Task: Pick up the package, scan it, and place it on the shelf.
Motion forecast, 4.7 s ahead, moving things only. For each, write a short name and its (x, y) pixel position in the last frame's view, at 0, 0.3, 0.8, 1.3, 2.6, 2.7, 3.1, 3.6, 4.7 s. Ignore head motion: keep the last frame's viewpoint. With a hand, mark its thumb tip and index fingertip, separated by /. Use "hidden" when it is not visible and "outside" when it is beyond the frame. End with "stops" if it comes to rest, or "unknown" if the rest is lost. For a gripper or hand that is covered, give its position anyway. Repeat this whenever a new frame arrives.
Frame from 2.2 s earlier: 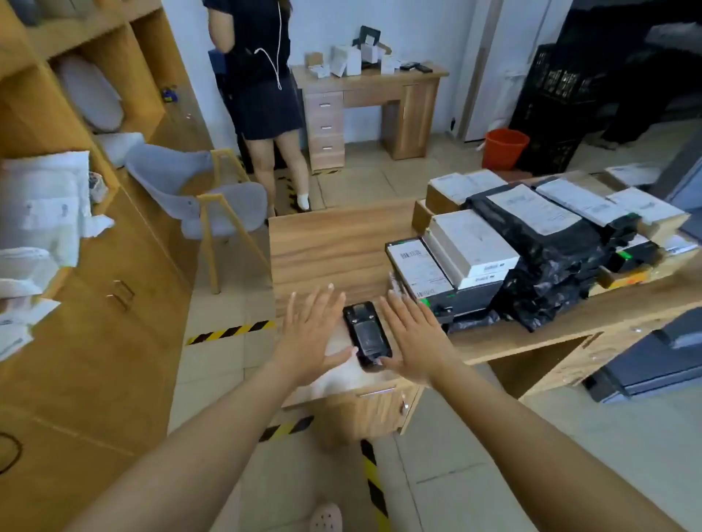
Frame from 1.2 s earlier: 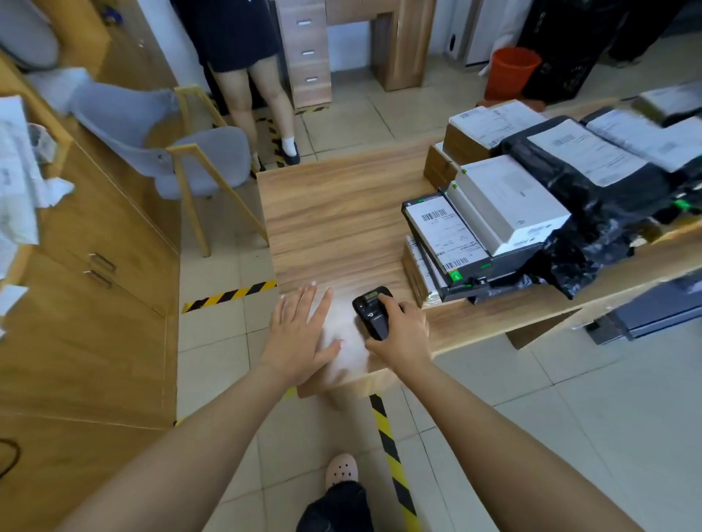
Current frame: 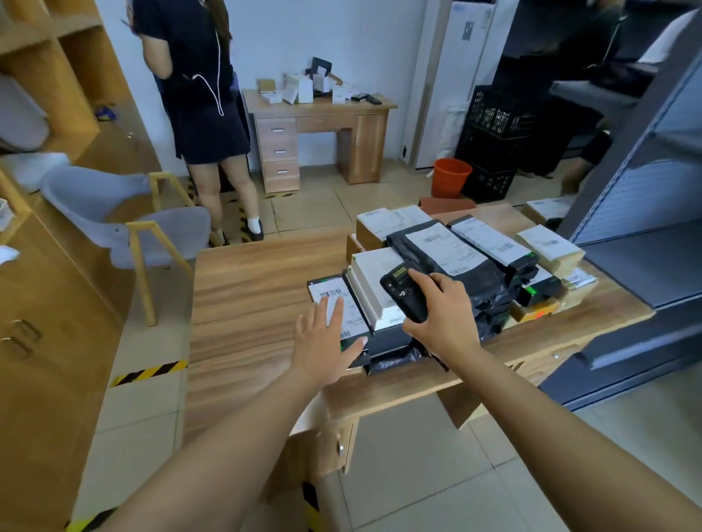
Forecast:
black handheld barcode scanner: (405, 294) (400, 280) (403, 269) (367, 247) (584, 265) (636, 276) outside outside outside
flat black package with white label: (339, 309) (339, 309) (333, 304) (294, 262) (523, 230) (573, 237) outside outside outside
left hand: (362, 334)/(337, 295) (376, 333)/(337, 302) (358, 332)/(321, 304) (280, 310)/(277, 251) (487, 269)/(510, 222) (533, 272)/(561, 227) outside outside outside
right hand: (406, 317)/(416, 267) (401, 304)/(406, 258) (411, 295)/(404, 247) (392, 260)/(356, 221) (583, 293)/(596, 236) (633, 307)/(649, 250) outside outside outside

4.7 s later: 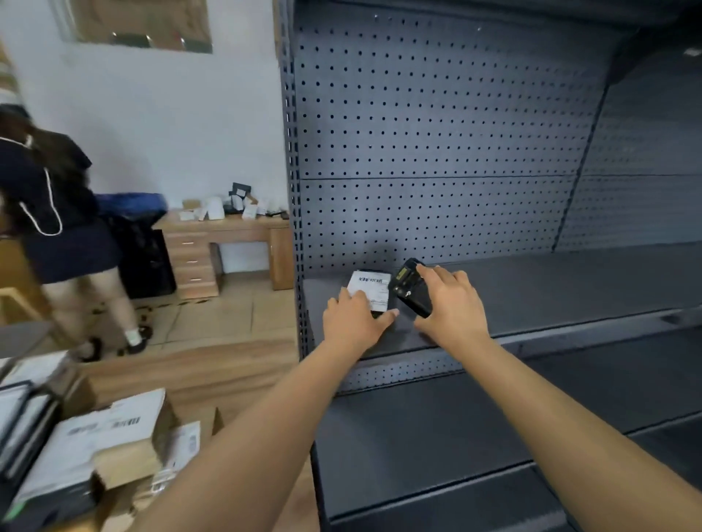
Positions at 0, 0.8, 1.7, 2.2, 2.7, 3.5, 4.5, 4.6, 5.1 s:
black handheld barcode scanner: (412, 287) (233, 335) outside outside outside outside outside outside outside
left hand: (396, 310)/(361, 307) (179, 383)/(140, 336) outside outside outside outside outside outside outside
right hand: (418, 318)/(422, 264) (241, 375)/(243, 298) outside outside outside outside outside outside outside

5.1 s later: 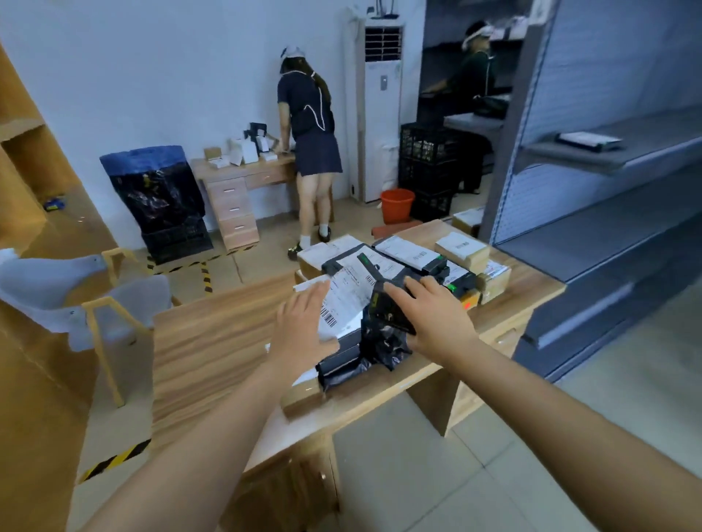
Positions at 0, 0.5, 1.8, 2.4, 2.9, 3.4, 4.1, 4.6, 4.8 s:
black handheld barcode scanner: (392, 307) (592, 325) outside outside (672, 117) (648, 114) (648, 141) (624, 218) (582, 247)
flat black package with white label: (348, 294) (534, 289) outside outside (636, 117) (617, 132) stops
left hand: (337, 336)/(325, 279) (510, 330)/(514, 273) outside outside (652, 133)/(634, 115) (636, 131)/(614, 126) (661, 155)/(629, 151) (636, 250)/(609, 239) (593, 282)/(564, 275)
right hand: (405, 330)/(387, 276) (595, 363)/(609, 302) outside outside (676, 133)/(675, 105) (654, 129)/(648, 103) (656, 157)/(641, 128) (636, 237)/(610, 200) (597, 265)/(567, 226)

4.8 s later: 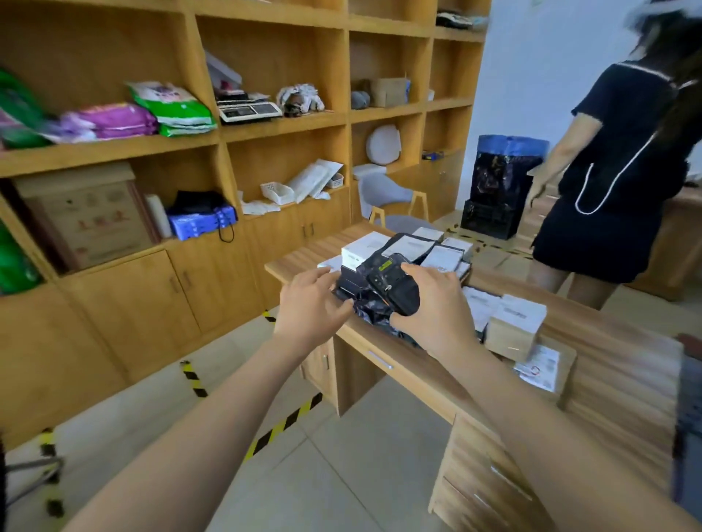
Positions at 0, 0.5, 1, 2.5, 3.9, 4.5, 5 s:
black handheld barcode scanner: (394, 285) (354, 238) (342, 234) (308, 212) (381, 418) hidden hidden
taped cardboard box with white label: (330, 264) (330, 264) (330, 264) (313, 212) (429, 361) outside hidden
left hand: (350, 297)/(338, 268) (324, 243)/(315, 226) (321, 248)/(321, 235) (302, 229)/(319, 203) (383, 387)/(435, 337) outside unknown
right hand: (391, 313)/(406, 262) (351, 254)/(361, 225) (336, 245)/(349, 228) (309, 224)/(311, 197) (347, 434)/(401, 432) unknown

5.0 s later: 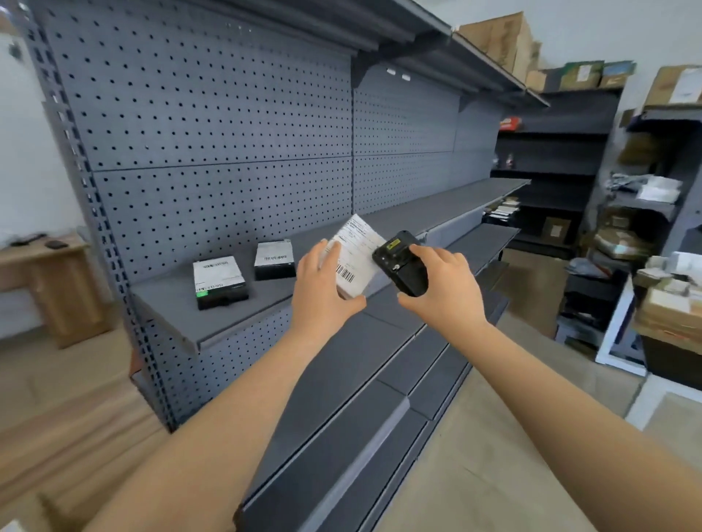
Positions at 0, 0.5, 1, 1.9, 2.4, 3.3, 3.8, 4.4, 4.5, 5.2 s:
black handheld barcode scanner: (401, 263) (367, 214) (338, 211) (305, 224) (71, 500) outside outside outside outside (42, 487)
taped cardboard box with white label: (353, 256) (334, 235) (305, 224) stops
left hand: (364, 294)/(334, 239) (353, 230)/(320, 219) (327, 212)/(291, 213) (307, 250)/(263, 242) outside outside outside outside outside outside
right hand: (403, 290)/(414, 244) (374, 232)/(373, 199) (343, 226)/(340, 199) (317, 244)/(300, 209) outside/(43, 452) outside outside/(13, 457) (8, 475)/outside (9, 466)/outside (43, 528)/(50, 443)

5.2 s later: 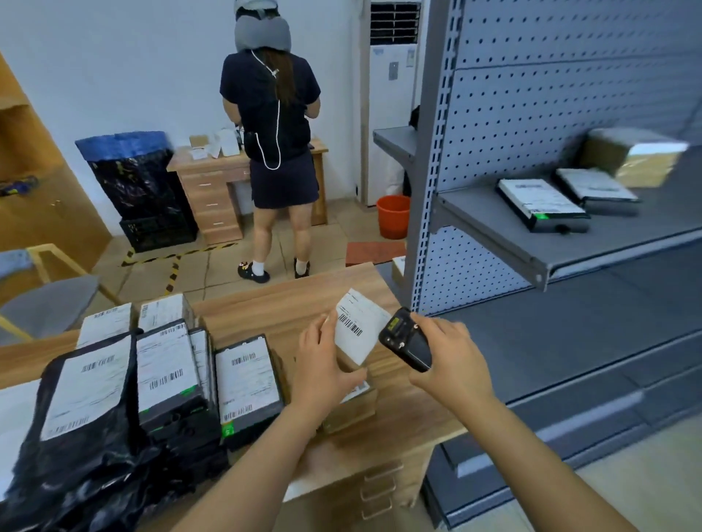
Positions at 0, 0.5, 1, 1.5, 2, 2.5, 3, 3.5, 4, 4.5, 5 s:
black handheld barcode scanner: (407, 340) (607, 406) outside outside outside outside outside outside (500, 367) (402, 335) (402, 342)
small cardboard box with white label: (358, 327) (530, 364) outside outside outside outside outside hidden hidden hidden hidden
left hand: (366, 366)/(332, 307) (551, 418)/(523, 346) outside outside outside outside outside outside/(677, 333) (512, 415)/(425, 416) (384, 377)/(333, 368) (372, 374)/(315, 363)
right hand: (408, 368)/(411, 311) (608, 444)/(629, 384) outside outside outside outside outside outside (521, 400)/(487, 336) (415, 362)/(400, 318) (404, 367)/(408, 325)

